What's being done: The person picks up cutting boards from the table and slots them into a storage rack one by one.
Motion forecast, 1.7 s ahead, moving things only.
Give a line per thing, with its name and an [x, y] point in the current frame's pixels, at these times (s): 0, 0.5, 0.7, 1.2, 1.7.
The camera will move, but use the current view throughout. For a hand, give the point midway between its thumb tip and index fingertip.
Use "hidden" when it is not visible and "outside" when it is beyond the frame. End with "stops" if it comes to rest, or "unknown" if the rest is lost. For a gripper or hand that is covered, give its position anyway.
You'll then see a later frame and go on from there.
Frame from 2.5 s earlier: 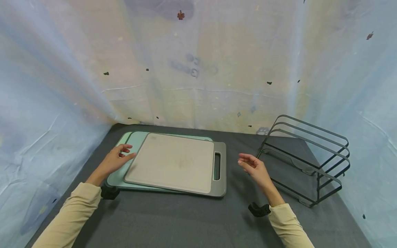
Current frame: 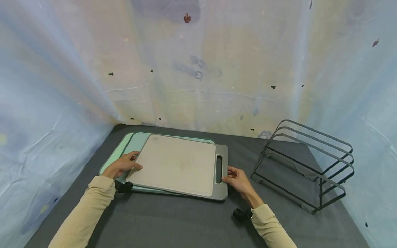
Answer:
right hand: [221, 174] [223, 173] [225, 173] [229, 173] [232, 174]

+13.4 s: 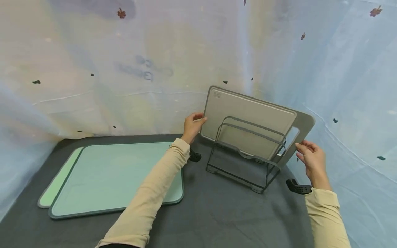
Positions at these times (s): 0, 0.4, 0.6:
right hand: [297, 142] [307, 132] [306, 126]

